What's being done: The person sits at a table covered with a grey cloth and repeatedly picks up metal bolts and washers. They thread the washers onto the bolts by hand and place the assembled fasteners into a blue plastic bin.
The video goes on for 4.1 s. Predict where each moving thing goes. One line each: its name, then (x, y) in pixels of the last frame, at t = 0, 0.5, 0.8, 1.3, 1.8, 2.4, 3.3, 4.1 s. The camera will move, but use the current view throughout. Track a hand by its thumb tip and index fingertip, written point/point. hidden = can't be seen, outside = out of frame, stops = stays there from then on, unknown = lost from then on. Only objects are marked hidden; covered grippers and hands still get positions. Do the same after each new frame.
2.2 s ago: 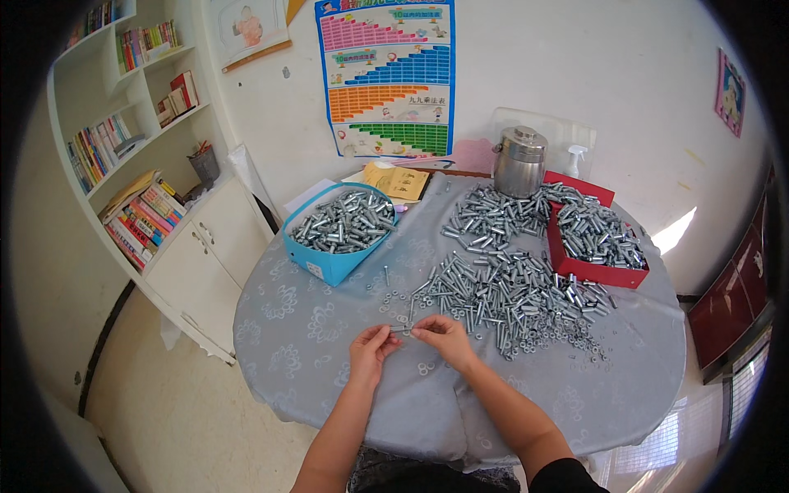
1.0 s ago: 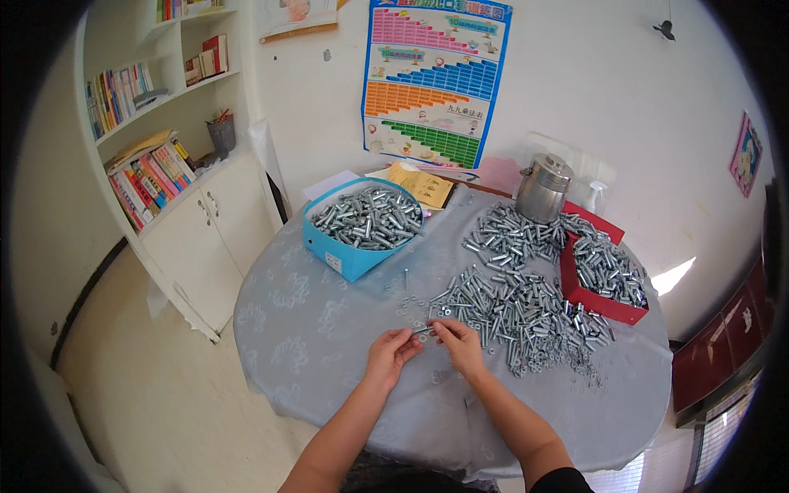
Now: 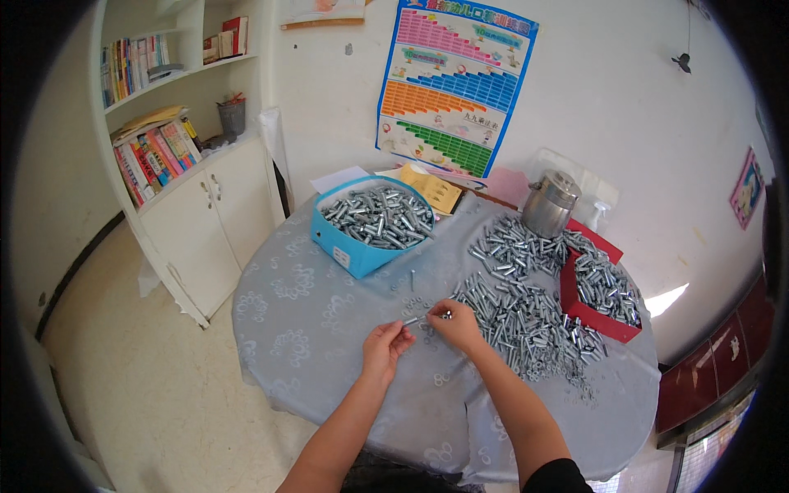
silver expansion bolt: (409, 322) (412, 323) (413, 323) (412, 320) (418, 327) (421, 329) (403, 323) (371, 218)
left hand: (397, 322)/(398, 325) (397, 324)/(400, 327) (399, 324)/(402, 327) (397, 323)/(398, 325) (404, 326)/(404, 329) (409, 329)/(409, 331) (392, 326)/(390, 326) (380, 226)/(373, 217)
right hand: (430, 320)/(432, 316) (430, 314)/(426, 312) (434, 300)/(430, 302) (430, 308)/(433, 304) (435, 327)/(432, 321) (450, 327)/(439, 338) (465, 326)/(466, 327) (475, 344)/(481, 342)

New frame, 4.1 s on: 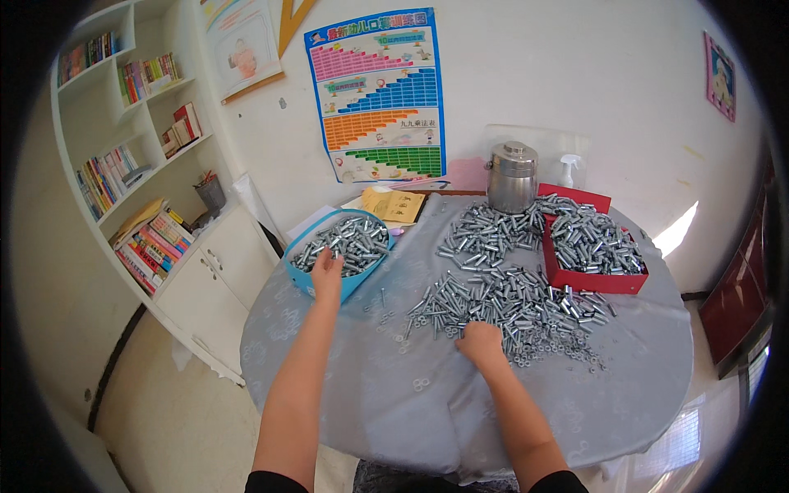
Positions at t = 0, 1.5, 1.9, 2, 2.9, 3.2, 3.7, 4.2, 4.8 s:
silver expansion bolt: hidden (400, 329) (391, 352) (375, 351) (390, 354) (388, 354) (386, 348) stops
left hand: (340, 257)/(334, 250) (399, 331)/(400, 326) (406, 351)/(403, 346) (388, 349)/(385, 345) (378, 354)/(379, 350) stops
right hand: (462, 342)/(470, 338) (427, 324)/(426, 320) (413, 340)/(412, 334) (421, 346)/(422, 339) (408, 354)/(408, 349) (403, 355)/(403, 349) (406, 333)/(407, 327) (398, 323)/(402, 318) (394, 331)/(394, 333)

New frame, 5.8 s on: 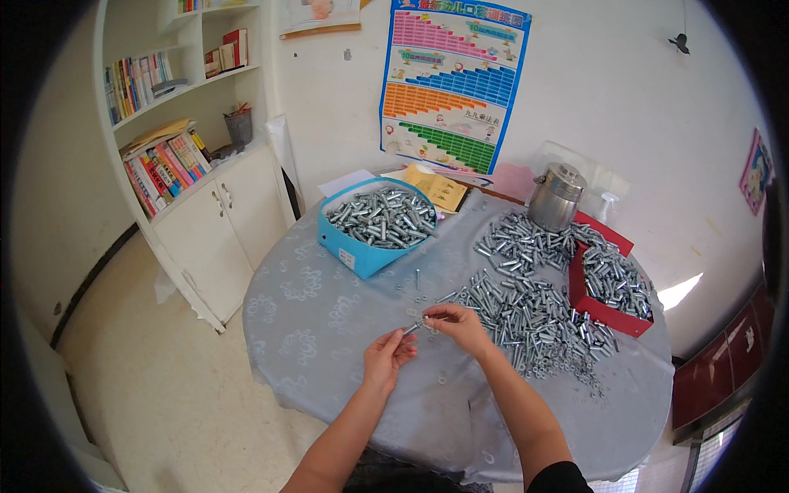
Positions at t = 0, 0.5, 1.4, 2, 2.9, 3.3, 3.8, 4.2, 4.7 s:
silver expansion bolt: (411, 329) (418, 336) (406, 333) (392, 271) hidden hidden hidden hidden hidden
silver expansion bolt: hidden hidden hidden hidden hidden (436, 304) (423, 328) (432, 337) (422, 341)
left hand: (397, 332)/(404, 331) (405, 336)/(411, 335) (395, 334)/(398, 332) (384, 276)/(384, 274) (467, 299)/(474, 295) (433, 305)/(432, 293) (415, 334)/(415, 328) (426, 342)/(425, 334) (423, 337)/(420, 324)
right hand: (430, 322)/(427, 314) (433, 324)/(434, 336) (440, 331)/(433, 338) (463, 330)/(471, 326) (469, 334)/(472, 329) (463, 336)/(467, 330) (452, 324)/(455, 310) (445, 327)/(445, 315) (439, 352)/(439, 344)

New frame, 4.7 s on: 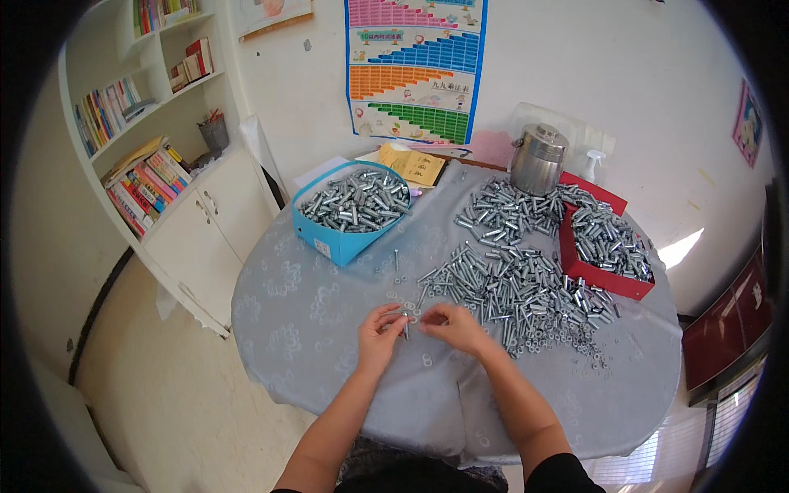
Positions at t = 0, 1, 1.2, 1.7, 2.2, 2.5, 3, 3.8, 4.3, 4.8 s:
left hand: (404, 319)/(401, 306) (384, 311)/(386, 310) (385, 313)/(387, 313) (393, 315)/(395, 315) (391, 315)/(393, 314) (393, 317)/(394, 316) stops
right hand: (423, 333)/(423, 325) (413, 323)/(415, 319) (415, 321)/(416, 312) (453, 300)/(456, 293) (443, 304)/(445, 301) (428, 309)/(426, 308) (434, 300)/(432, 299) (441, 308)/(443, 302) (429, 311)/(426, 301) (431, 306)/(431, 315)

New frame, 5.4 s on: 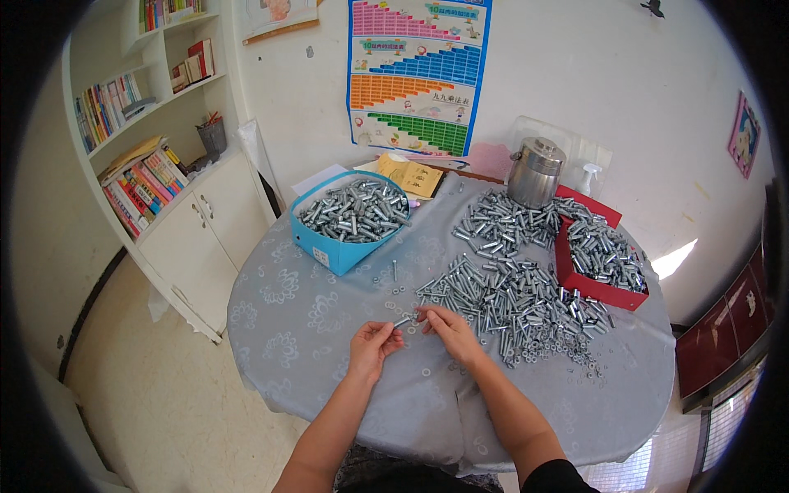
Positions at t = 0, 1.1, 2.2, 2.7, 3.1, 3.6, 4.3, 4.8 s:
silver expansion bolt: (402, 322) (342, 208) hidden hidden hidden hidden hidden hidden
silver metal sleeve: hidden hidden hidden (468, 288) (423, 315) (416, 326) (397, 320) (400, 323)
left hand: (388, 324)/(388, 326) (346, 214)/(342, 210) (401, 311)/(398, 310) (389, 326)/(387, 320) (389, 326)/(387, 324) (398, 330)/(399, 328) (385, 325)/(385, 324) unknown
right hand: (431, 313)/(421, 320) (464, 292)/(449, 306) (489, 301)/(486, 293) (473, 289)/(471, 276) (430, 317)/(430, 305) (415, 330)/(416, 322) (415, 332)/(418, 326) (422, 319)/(421, 316)

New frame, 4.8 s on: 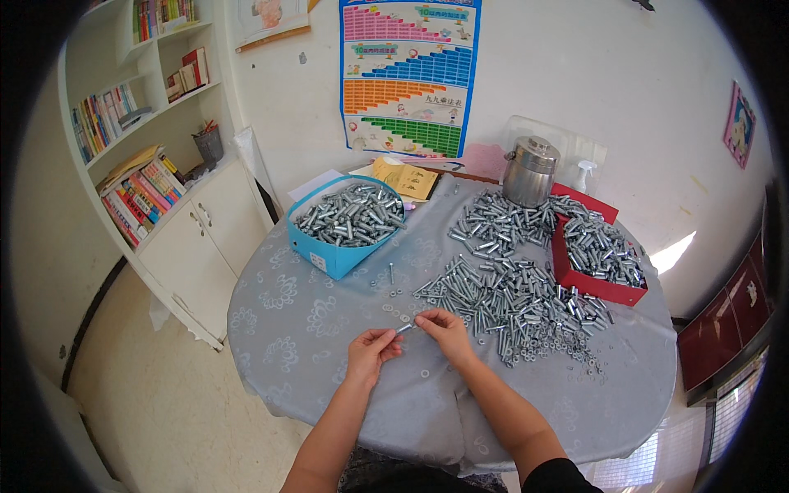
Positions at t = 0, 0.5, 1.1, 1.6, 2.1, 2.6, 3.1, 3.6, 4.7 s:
right hand: (419, 320)/(418, 318) (415, 327)/(412, 318) (426, 322)/(427, 309) (431, 324)/(431, 320) (422, 321)/(420, 316) (430, 313)/(434, 295) (430, 325)/(430, 317) (426, 324)/(425, 315) (429, 316)/(417, 327)

